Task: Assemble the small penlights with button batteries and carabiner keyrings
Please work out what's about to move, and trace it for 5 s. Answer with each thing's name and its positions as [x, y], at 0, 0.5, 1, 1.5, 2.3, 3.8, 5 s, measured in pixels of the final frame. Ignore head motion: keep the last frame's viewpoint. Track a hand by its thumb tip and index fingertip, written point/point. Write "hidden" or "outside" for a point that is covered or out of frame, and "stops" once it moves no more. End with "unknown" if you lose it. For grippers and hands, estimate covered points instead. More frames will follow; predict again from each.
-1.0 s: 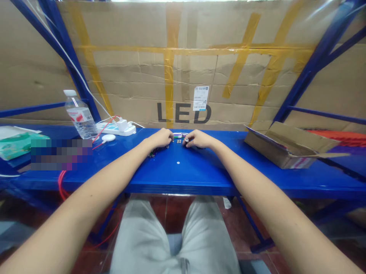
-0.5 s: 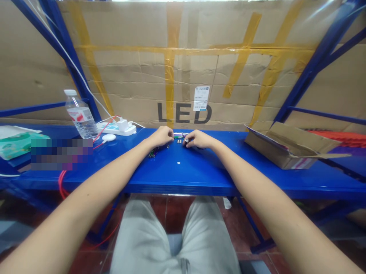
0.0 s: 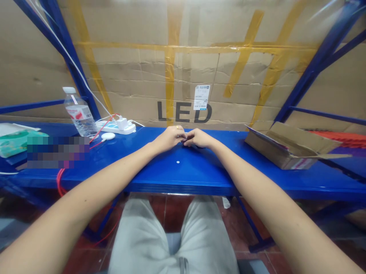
black penlight: [185, 141] [177, 133] [167, 125] [179, 130] [181, 133] [180, 131] [174, 129]
penlight end cap: hidden hidden [171, 136] [183, 130] [184, 134] [185, 132] hidden
left hand: [186, 139]/[187, 141] [177, 127]/[176, 127] [170, 120]/[169, 119] [182, 134]/[183, 134] [181, 132]/[180, 138] [185, 133]/[183, 134] [176, 130]/[176, 130]
right hand: [186, 145]/[184, 144] [180, 141]/[178, 137] [173, 144]/[172, 145] [186, 129]/[185, 130] [186, 134]/[188, 140] [187, 133]/[191, 138] [198, 143]/[195, 143]

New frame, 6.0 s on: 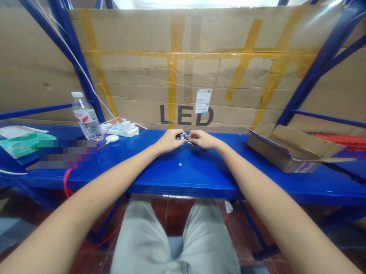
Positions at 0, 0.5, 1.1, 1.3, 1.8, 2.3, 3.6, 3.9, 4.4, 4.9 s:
carabiner keyring: [189, 142] [187, 135] [187, 135] [186, 133] [186, 135] [188, 136] [192, 136] [191, 139] [193, 146] [191, 148]
left hand: [185, 139]/[185, 140] [188, 134]/[183, 138] [185, 134]/[187, 135] [184, 131]/[179, 135] [184, 131]/[178, 135] [185, 133]/[179, 136] [182, 132]/[183, 130] [178, 135]/[182, 132] [184, 137]/[189, 126] [169, 113]/[183, 122]
right hand: [189, 141]/[190, 141] [186, 134]/[185, 132] [186, 137]/[186, 135] [187, 136]/[184, 133] [184, 129]/[187, 131] [185, 133]/[190, 133] [187, 128]/[189, 130] [186, 134]/[188, 136] [183, 139]/[186, 140] [182, 139]/[182, 141]

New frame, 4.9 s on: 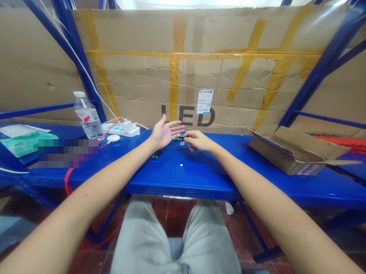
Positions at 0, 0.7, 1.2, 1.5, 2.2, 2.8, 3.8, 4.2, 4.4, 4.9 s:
left hand: [170, 113]/[184, 122] [167, 113]/[181, 123] [166, 113]/[182, 123] [166, 113]/[182, 123] [167, 112]/[183, 123] [167, 112]/[184, 123] [167, 112]/[183, 123] [168, 112]/[184, 124] [170, 113]/[183, 125] [181, 134]/[181, 132]
right hand: [183, 139]/[184, 142] [182, 140]/[176, 141] [182, 139]/[175, 139] [183, 140]/[174, 139] [182, 140]/[175, 139] [183, 140]/[176, 139] [183, 138]/[177, 138] [182, 138]/[177, 138] [183, 137]/[178, 136] [190, 137]/[188, 131]

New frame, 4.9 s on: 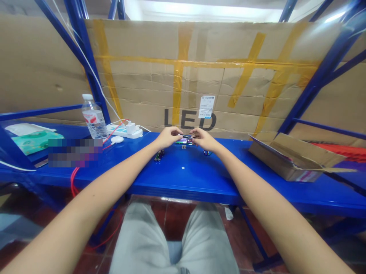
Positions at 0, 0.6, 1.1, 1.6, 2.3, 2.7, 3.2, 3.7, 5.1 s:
purple penlight: hidden [161, 156] [161, 156] [161, 156] [162, 155] [166, 155] [174, 154] stops
left hand: [183, 137]/[183, 135] [177, 134]/[178, 134] [176, 139]/[177, 138] [175, 135]/[177, 136] [162, 151]/[168, 150] [166, 154]/[167, 151] [169, 149]/[170, 149] [165, 150]/[167, 149] [179, 143]/[181, 146]
right hand: [192, 140]/[190, 134] [191, 133]/[190, 133] [190, 135]/[188, 136] [197, 132]/[195, 135] [194, 134]/[191, 136] [194, 134]/[191, 136] [194, 134]/[191, 136] [190, 136]/[187, 139] [192, 141]/[186, 141]

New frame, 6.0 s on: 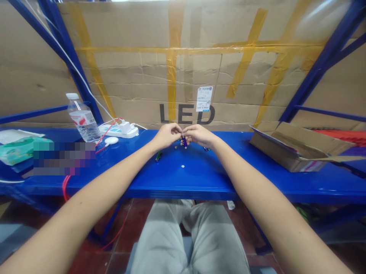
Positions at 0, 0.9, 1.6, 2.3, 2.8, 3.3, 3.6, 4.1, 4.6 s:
purple penlight: [185, 141] [192, 128] [188, 137] stops
button battery: hidden [181, 144] [183, 138] [185, 134] hidden hidden hidden hidden hidden
button battery: hidden hidden hidden hidden hidden [182, 143] [177, 141] [175, 142] [185, 135]
left hand: [181, 135]/[182, 134] [180, 146]/[181, 147] [182, 140]/[182, 141] [187, 136]/[187, 136] [186, 135]/[188, 136] [171, 143]/[182, 144] [173, 141]/[178, 144] [174, 145]/[175, 146] [186, 136]/[187, 138]
right hand: [182, 135]/[181, 137] [190, 133]/[188, 129] [190, 142]/[187, 139] [188, 141]/[185, 137] [188, 141]/[186, 137] [192, 142]/[189, 139] [192, 143]/[189, 139] [190, 144]/[188, 141] [187, 142]/[186, 138]

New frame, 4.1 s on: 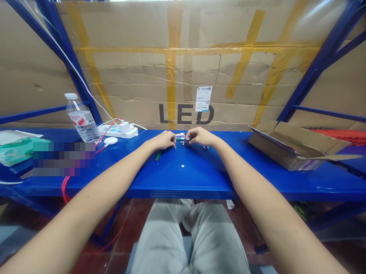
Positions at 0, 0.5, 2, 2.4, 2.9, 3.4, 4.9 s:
purple penlight: [187, 139] [187, 137] [187, 140] [187, 140] [186, 138] [181, 135] [179, 132]
button battery: [175, 142] [185, 135] hidden hidden hidden hidden hidden
button battery: hidden hidden [177, 141] [179, 137] [184, 135] hidden hidden
left hand: [174, 145]/[175, 146] [185, 136]/[186, 138] [175, 143]/[179, 144] [178, 138]/[180, 138] [185, 137]/[187, 138] [181, 130]/[179, 129] [183, 135]/[183, 133]
right hand: [190, 144]/[187, 141] [187, 142]/[185, 138] [190, 145]/[187, 141] [189, 144]/[187, 140] [186, 144]/[185, 140] [183, 142]/[183, 138] [186, 134]/[186, 135]

